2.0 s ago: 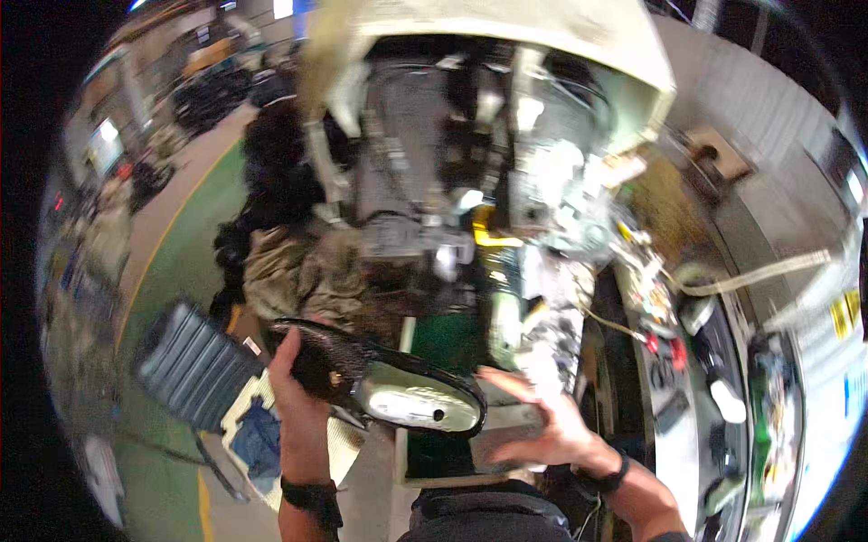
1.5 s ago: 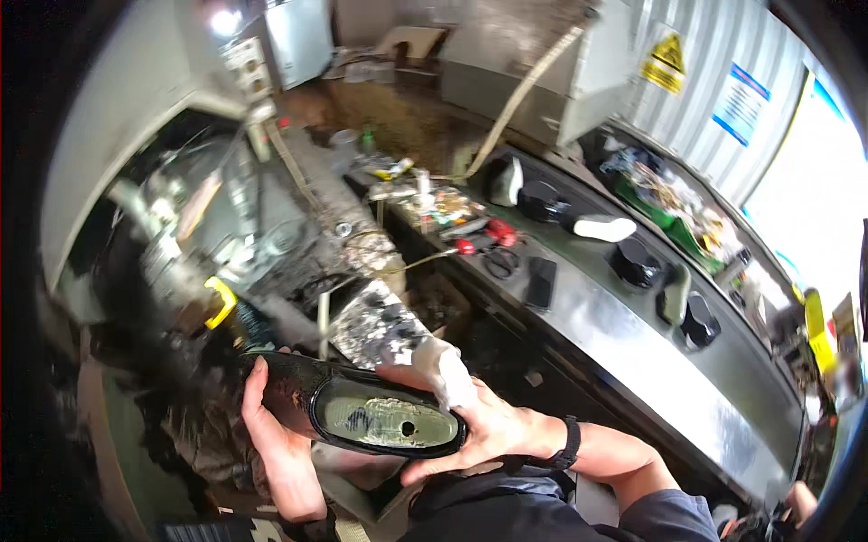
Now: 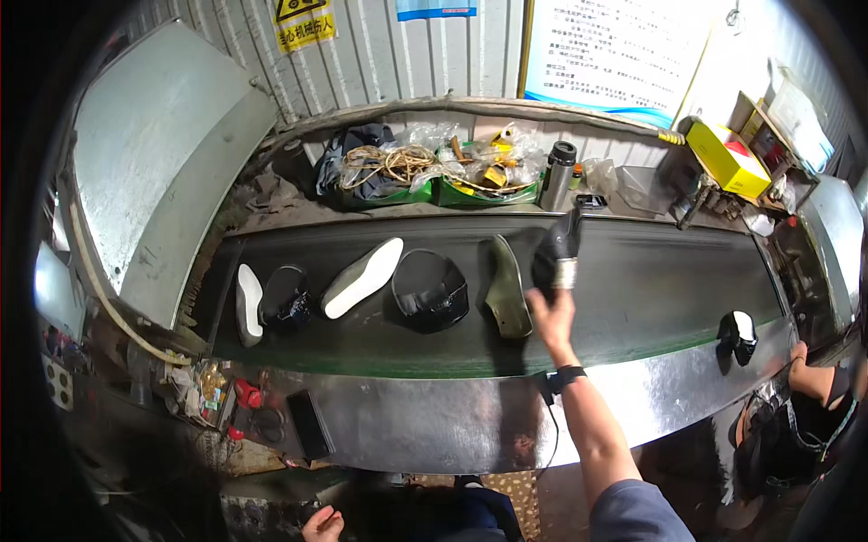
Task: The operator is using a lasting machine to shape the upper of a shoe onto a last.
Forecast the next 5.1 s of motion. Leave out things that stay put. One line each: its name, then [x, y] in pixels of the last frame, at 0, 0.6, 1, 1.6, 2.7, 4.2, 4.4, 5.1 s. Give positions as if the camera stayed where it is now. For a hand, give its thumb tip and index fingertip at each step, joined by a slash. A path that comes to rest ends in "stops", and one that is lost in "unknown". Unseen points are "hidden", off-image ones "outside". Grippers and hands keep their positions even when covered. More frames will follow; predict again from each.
black shoe on green last: [564, 247] [700, 308] [700, 308] [700, 308] [700, 308] hidden hidden hidden
green shoe last: [507, 287] [490, 377] [456, 441] hidden [464, 477] outside outside outside
black patent shoe upper: [545, 275] [545, 275] [552, 428] [463, 456] [441, 439] hidden hidden outside
left hand: [337, 520]/[329, 510] [418, 451]/[428, 445] [452, 459]/[458, 436] [431, 417]/[448, 423] [425, 395]/[405, 391] unknown
right hand: [520, 298]/[541, 280] [485, 444]/[506, 408] [576, 486]/[580, 479] [512, 524]/[519, 500] [469, 502]/[472, 458] outside outside outside

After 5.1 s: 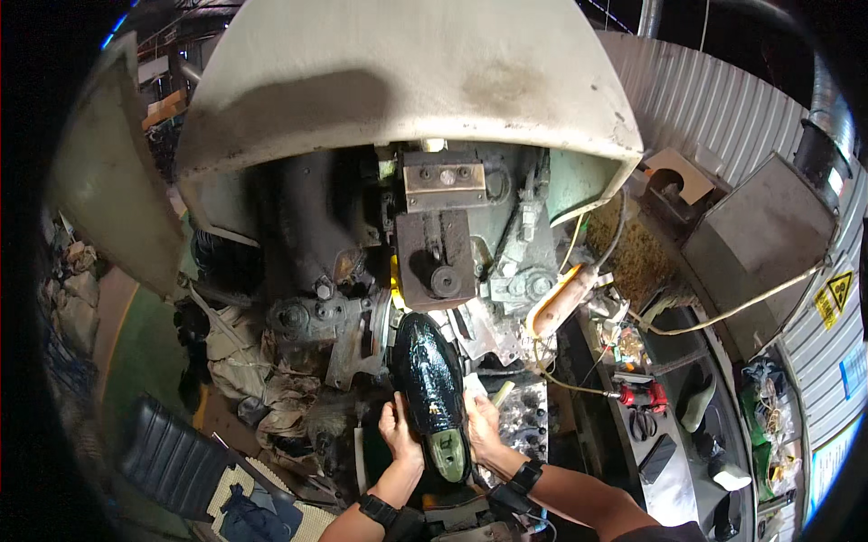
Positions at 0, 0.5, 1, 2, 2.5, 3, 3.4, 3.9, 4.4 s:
left hand: [394, 395]/[405, 411] [399, 405]/[412, 406] [404, 405]/[435, 393] [335, 473]/[331, 464] [396, 520]/[403, 514] outside/[223, 494] outside/[481, 495] [656, 498]/[657, 474] [625, 514]/[627, 502]
right hand: [466, 391]/[454, 392] [468, 401]/[452, 398] [473, 403]/[449, 394] [542, 428]/[550, 419] [550, 418]/[537, 423] [501, 503]/[481, 491] [576, 522]/[528, 521] outside unknown

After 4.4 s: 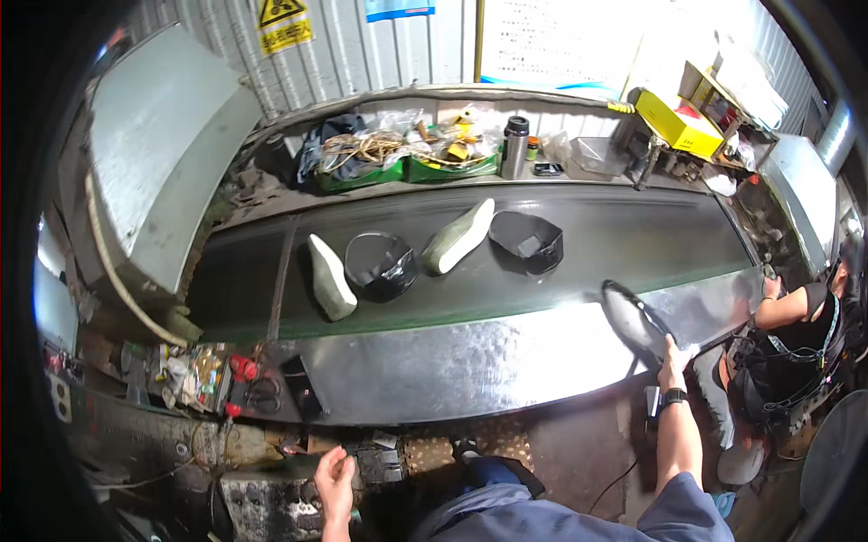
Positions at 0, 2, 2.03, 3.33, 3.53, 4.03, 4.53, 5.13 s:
black shoe on green last: [637, 322] [694, 289] [694, 289] hidden hidden hidden hidden hidden
green shoe last: [458, 236] [467, 355] [457, 343] [478, 414] [434, 423] outside outside outside
black patent shoe upper: [526, 241] [512, 355] [504, 362] [447, 380] [394, 387] outside outside outside
left hand: [350, 463]/[339, 450] [463, 378]/[482, 376] [450, 343]/[474, 346] [428, 337]/[416, 337] [371, 343]/[359, 343] [211, 514]/[212, 516] unknown
right hand: [663, 333]/[669, 333] [533, 416]/[543, 399] [526, 430]/[536, 404] [477, 439]/[482, 401] [450, 442]/[447, 393] [295, 520]/[294, 513] outside outside

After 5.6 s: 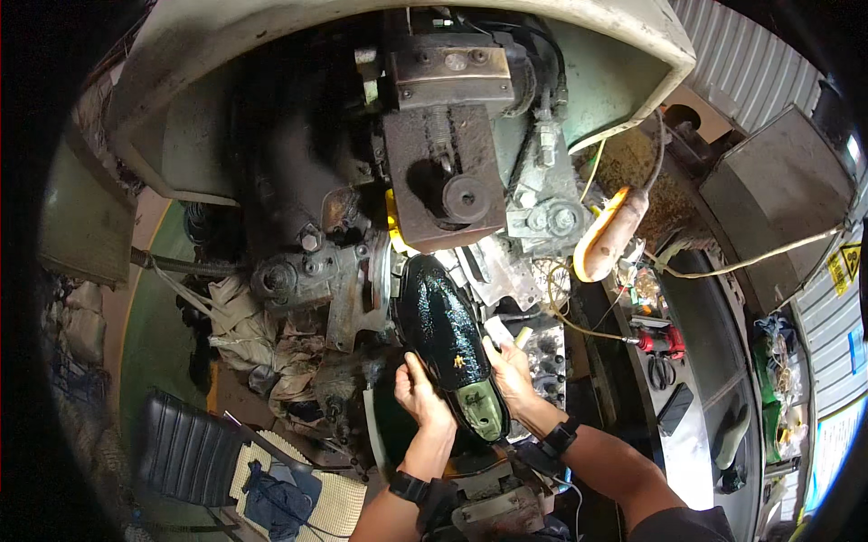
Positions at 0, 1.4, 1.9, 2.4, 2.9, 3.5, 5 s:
green shoe last: hidden hidden hidden hidden hidden [365, 532] outside
black patent shoe upper: hidden hidden hidden hidden hidden [338, 508] outside
left hand: [406, 357]/[421, 364] [411, 359]/[436, 344] [331, 412]/[322, 404] [399, 446]/[406, 430] [444, 473]/[448, 459] [308, 531]/[265, 477] [682, 467]/[685, 444]
right hand: [485, 338]/[478, 332] [491, 358]/[469, 359] [555, 363]/[558, 359] [598, 374]/[583, 376] [618, 376]/[602, 372] [600, 430]/[585, 425] outside

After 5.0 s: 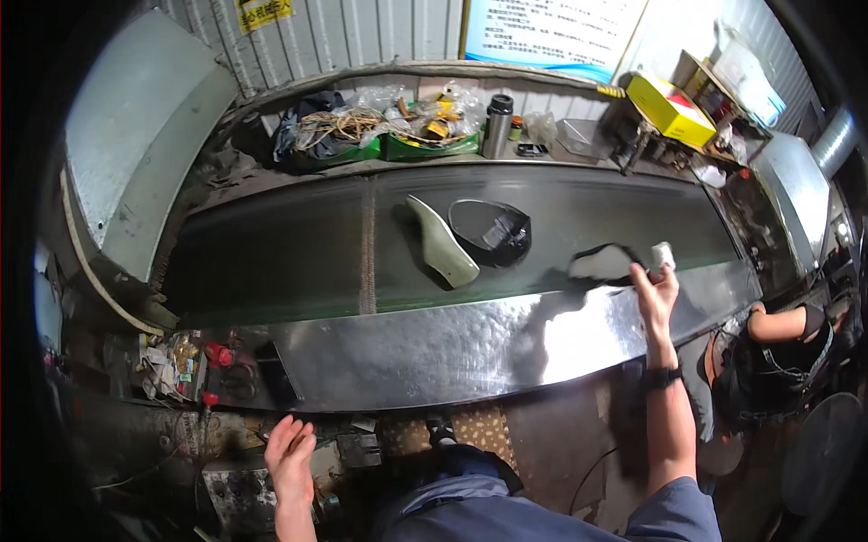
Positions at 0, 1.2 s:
left hand: [310, 441]/[290, 418] outside
right hand: [635, 266]/[646, 259] [301, 471]/[308, 472]

